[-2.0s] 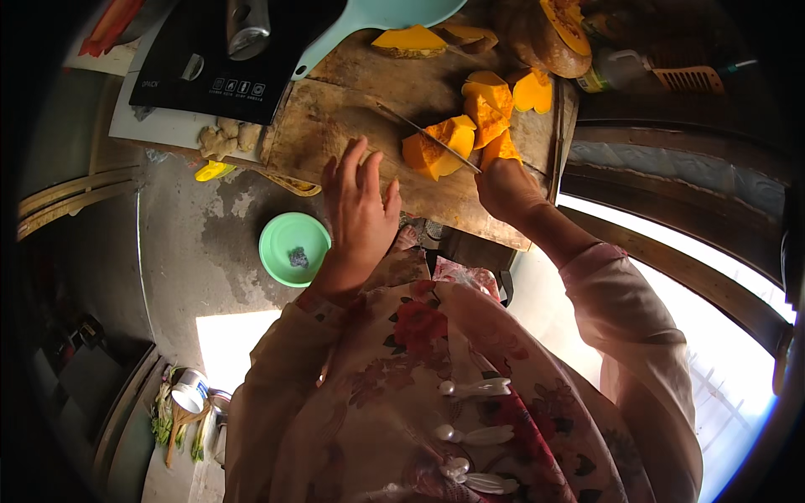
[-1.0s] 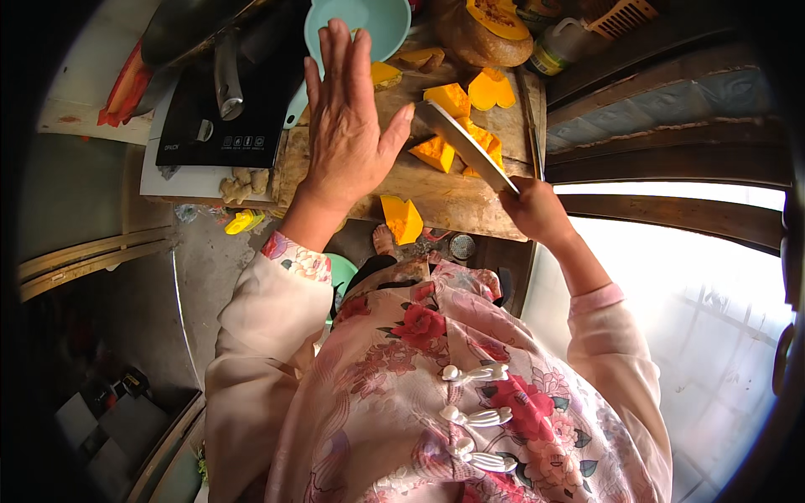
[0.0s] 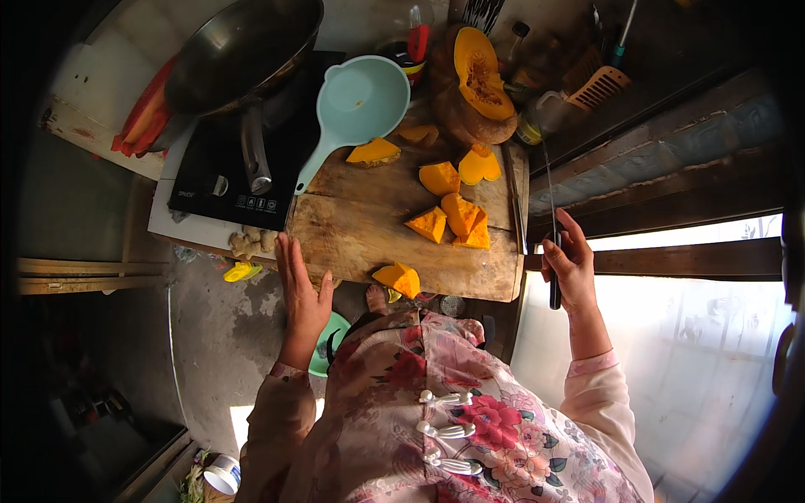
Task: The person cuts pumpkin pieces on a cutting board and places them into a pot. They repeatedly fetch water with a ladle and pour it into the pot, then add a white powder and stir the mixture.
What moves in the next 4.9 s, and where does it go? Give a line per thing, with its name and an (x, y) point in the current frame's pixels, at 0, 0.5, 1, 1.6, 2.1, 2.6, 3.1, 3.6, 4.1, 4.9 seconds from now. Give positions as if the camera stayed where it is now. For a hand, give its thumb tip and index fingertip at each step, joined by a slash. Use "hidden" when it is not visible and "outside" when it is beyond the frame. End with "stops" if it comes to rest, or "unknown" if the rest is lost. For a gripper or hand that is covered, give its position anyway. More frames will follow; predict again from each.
cleaver with black handle: (552, 220) (532, 189) (540, 159) (526, 148) (516, 164) stops
light teal plastic water ladle: (358, 107) (358, 107) (358, 107) (358, 107) (358, 107) (400, 85) (413, 307) (361, 325) (355, 310) (333, 296)
thick pumpkin chunk: (398, 279) (398, 279) (398, 279) (398, 279) (398, 279) (398, 279) hidden hidden hidden (420, 241)
triangular pumpkin chunk: (428, 224) (428, 224) (428, 224) (428, 224) (428, 224) (428, 224) (428, 224) (428, 224) (422, 208) (342, 291)
left hand: (327, 273)/(296, 238) (347, 299)/(324, 265) (357, 317)/(343, 289) (365, 308)/(348, 282) (350, 299)/(328, 271) (326, 317)/(301, 292) (369, 342)/(390, 321) (375, 371)/(380, 356) (364, 353)/(374, 348) (344, 341)/(354, 339)
right hand: (545, 244)/(554, 213) (531, 226)/(534, 203) (542, 191)/(542, 171) (527, 174)/(525, 150) (424, 127)/(434, 98) (453, 34)/(449, 27) (429, 238)/(423, 231) (394, 269)/(385, 230) (420, 211)/(423, 189) (412, 252)/(420, 223)

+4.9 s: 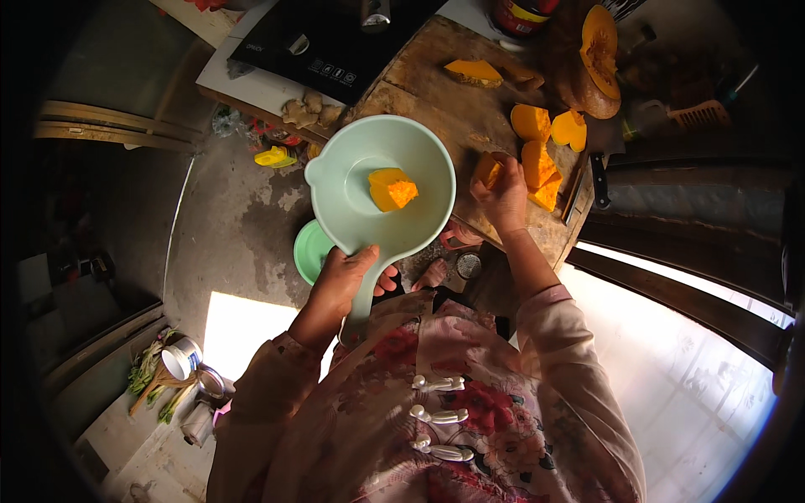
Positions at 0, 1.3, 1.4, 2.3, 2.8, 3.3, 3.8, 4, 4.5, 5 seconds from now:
light teal plastic water ladle: (381, 192) (444, 179) (452, 178) (435, 182) (437, 173) (441, 178) (425, 173) (430, 171) (404, 170) (386, 174)
thick pumpkin chunk: (491, 172) (433, 195) (441, 194) (424, 198) (426, 194) (425, 198) (411, 195) (401, 190) (375, 176) (346, 185)
triangular pumpkin chunk: (392, 190) (456, 176) (465, 176) (431, 151) (430, 142) (422, 141) (403, 142) (395, 143) (375, 145) (355, 150)
pumpkin wedge: (537, 163) (604, 137) (587, 126) (462, 169) (464, 158) hidden hidden hidden hidden hidden
pointed pumpkin wedge with tan skin: (547, 192) (547, 192) (547, 192) (437, 189) (444, 182) (450, 196) (435, 176) (428, 176) (409, 178) (395, 185)
heart-shaped pumpkin piece: (569, 130) (569, 130) (569, 129) (569, 125) (577, 149) (464, 158) (428, 127) (437, 121) (413, 125) (388, 132)
rounded pumpkin chunk: (530, 122) (530, 122) (530, 122) (530, 122) (530, 122) (530, 122) (548, 116) (434, 176) (405, 215) (385, 223)
long pumpkin slice: (473, 73) (473, 73) (473, 73) (473, 73) (473, 73) (473, 73) (473, 73) (473, 73) (473, 73) (459, 92)
left hand: (375, 244)/(384, 248) (435, 229)/(440, 234) (438, 226)/(443, 233) (429, 230)/(433, 238) (429, 224)/(434, 234) (431, 228)/(436, 234) (419, 223)/(422, 229) (428, 214)/(432, 218) (395, 215)/(402, 222) (372, 226)/(380, 233)
right hand: (476, 182)/(496, 156) (582, 136)/(617, 139) (557, 130)/(596, 116) (564, 144)/(590, 118) (597, 156)/(564, 147) (528, 146)/(564, 101) (534, 119)/(550, 97) (457, 200)/(453, 147) (516, 83)/(520, 71) (472, 111)/(454, 95)

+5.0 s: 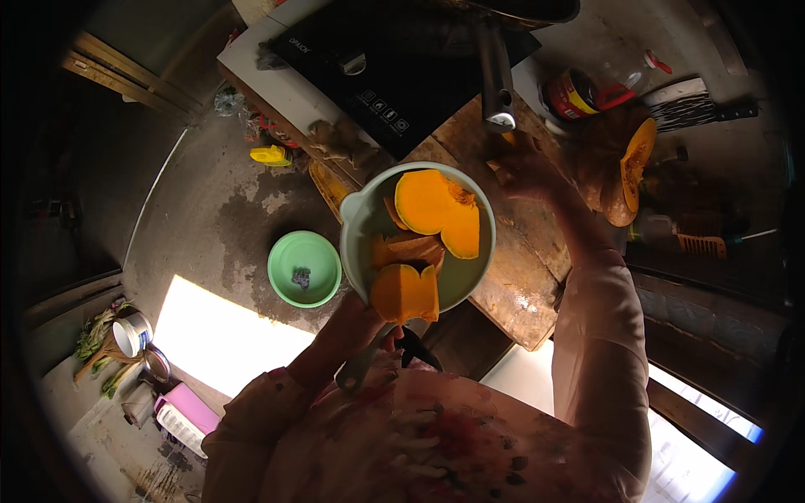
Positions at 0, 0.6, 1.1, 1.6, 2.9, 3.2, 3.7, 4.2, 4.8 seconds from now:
light teal plastic water ladle: (416, 243) (339, 346) (250, 415) (139, 398) hidden hidden hidden hidden hidden
thick pumpkin chunk: (381, 253) (319, 355) hidden hidden hidden hidden hidden hidden hidden
triangular pumpkin chunk: (394, 211) (313, 323) hidden hidden hidden hidden hidden hidden hidden
pointed pumpkin wedge with tan skin: (416, 249) (340, 355) (249, 417) (137, 402) hidden hidden hidden hidden hidden
heart-shaped pumpkin piece: (439, 210) (337, 319) (229, 408) (122, 390) hidden hidden hidden hidden hidden
rounded pumpkin chunk: (405, 293) (350, 376) (272, 435) (153, 415) hidden hidden hidden hidden hidden
long pumpkin slice: (501, 167) (376, 418) (252, 447) (114, 384) hidden hidden hidden hidden hidden
small brownish pumpkin piece: hidden (369, 324) (226, 397) (110, 362) hidden hidden hidden hidden hidden
left hand: (400, 303)/(403, 307) (347, 390)/(348, 371) (282, 446)/(289, 440) (159, 427)/(163, 418) unknown
right hand: (506, 188)/(493, 166) (389, 422)/(356, 400) (258, 473)/(227, 417) (104, 388)/(98, 365) (79, 158)/(82, 160) (71, 131)/(73, 132) (66, 111)/(68, 111) unknown

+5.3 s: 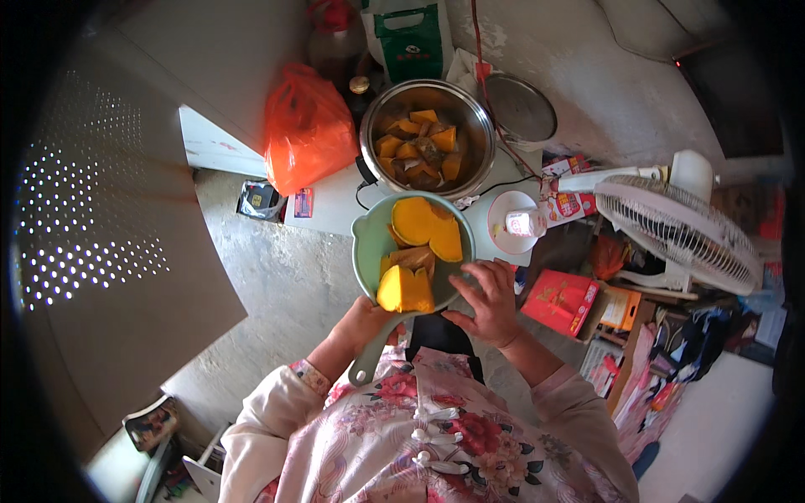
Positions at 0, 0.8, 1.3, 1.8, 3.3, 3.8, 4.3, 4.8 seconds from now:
light teal plastic water ladle: (413, 258) (469, 156) (390, 294) (204, 420) (39, 291) (35, 253) hidden hidden
left hand: (403, 308)/(409, 311) (385, 239)/(407, 233) (288, 370)/(291, 355) (242, 436)/(250, 420) (46, 301)/(47, 299) (37, 267)/(39, 265) (33, 228)/(34, 228) unknown
right hand: (452, 311)/(460, 282) (447, 128)/(457, 124) (392, 284)/(391, 269) (229, 423)/(225, 426) (50, 267)/(53, 263) (37, 245)/(37, 246) (36, 209)/(37, 209) unknown

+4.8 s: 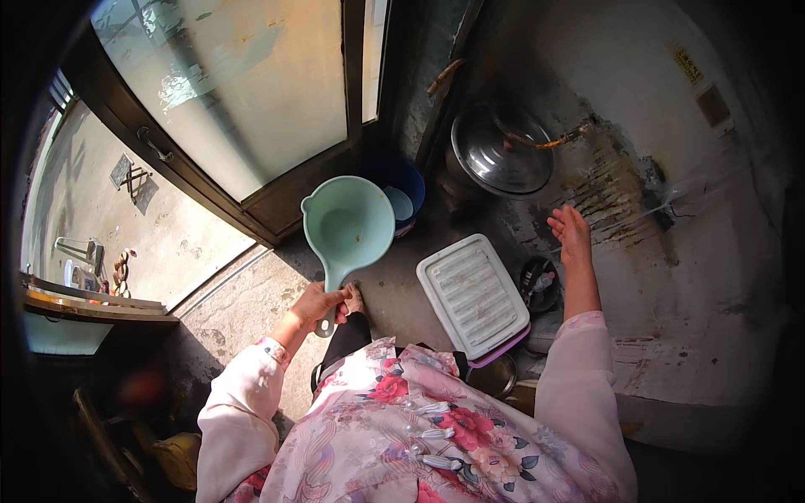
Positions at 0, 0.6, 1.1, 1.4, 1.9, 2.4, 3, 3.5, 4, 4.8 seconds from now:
light teal plastic water ladle: (347, 226) (405, 127) (414, 109) (415, 112) (403, 121) (400, 122) (400, 121) (397, 124) (395, 124) (407, 125)
left hand: (347, 293)/(348, 298) (402, 164)/(402, 171) (417, 145)/(417, 150) (416, 149)/(416, 155) (404, 157)/(404, 161) (401, 157)/(401, 161) (402, 157)/(402, 162) (399, 159)/(399, 162) (398, 158)/(398, 162) (415, 152)/(413, 159)
right hand: (565, 208)/(561, 205) (583, 138)/(584, 151) (590, 151)/(588, 152) (593, 154)/(589, 153) (593, 156)/(590, 154) (595, 156)/(591, 154) (597, 158)/(591, 155) (596, 158)/(592, 156) (594, 165)/(591, 165) (408, 152)/(397, 159)

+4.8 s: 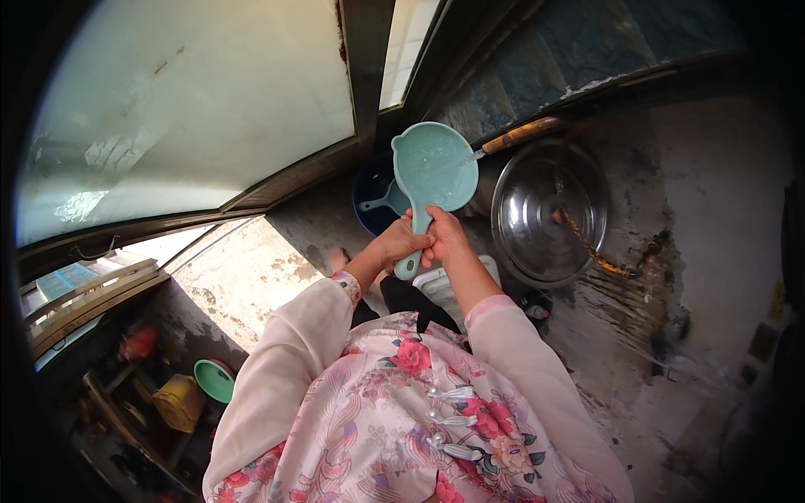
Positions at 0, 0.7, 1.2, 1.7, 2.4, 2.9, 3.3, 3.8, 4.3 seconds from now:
light teal plastic water ladle: (435, 171) (440, 180) (438, 178) (436, 182) (426, 148) (454, 226) (447, 217) (435, 348) (372, 489)
left hand: (435, 237)/(431, 242) (272, 285)/(264, 272) (245, 255)/(240, 245) (262, 258)/(261, 244) (653, 300)/(680, 302) (615, 259)/(613, 258) (555, 181)/(603, 159) (409, 261)/(443, 251) (407, 420)/(421, 418)
right hand: (429, 207)/(411, 211) (439, 219)/(432, 223) (434, 220)/(425, 222) (432, 225)/(424, 229) (424, 222)/(416, 225) (449, 240)/(440, 250) (441, 259)/(431, 261) (403, 377)/(395, 371) (348, 489)/(339, 484)

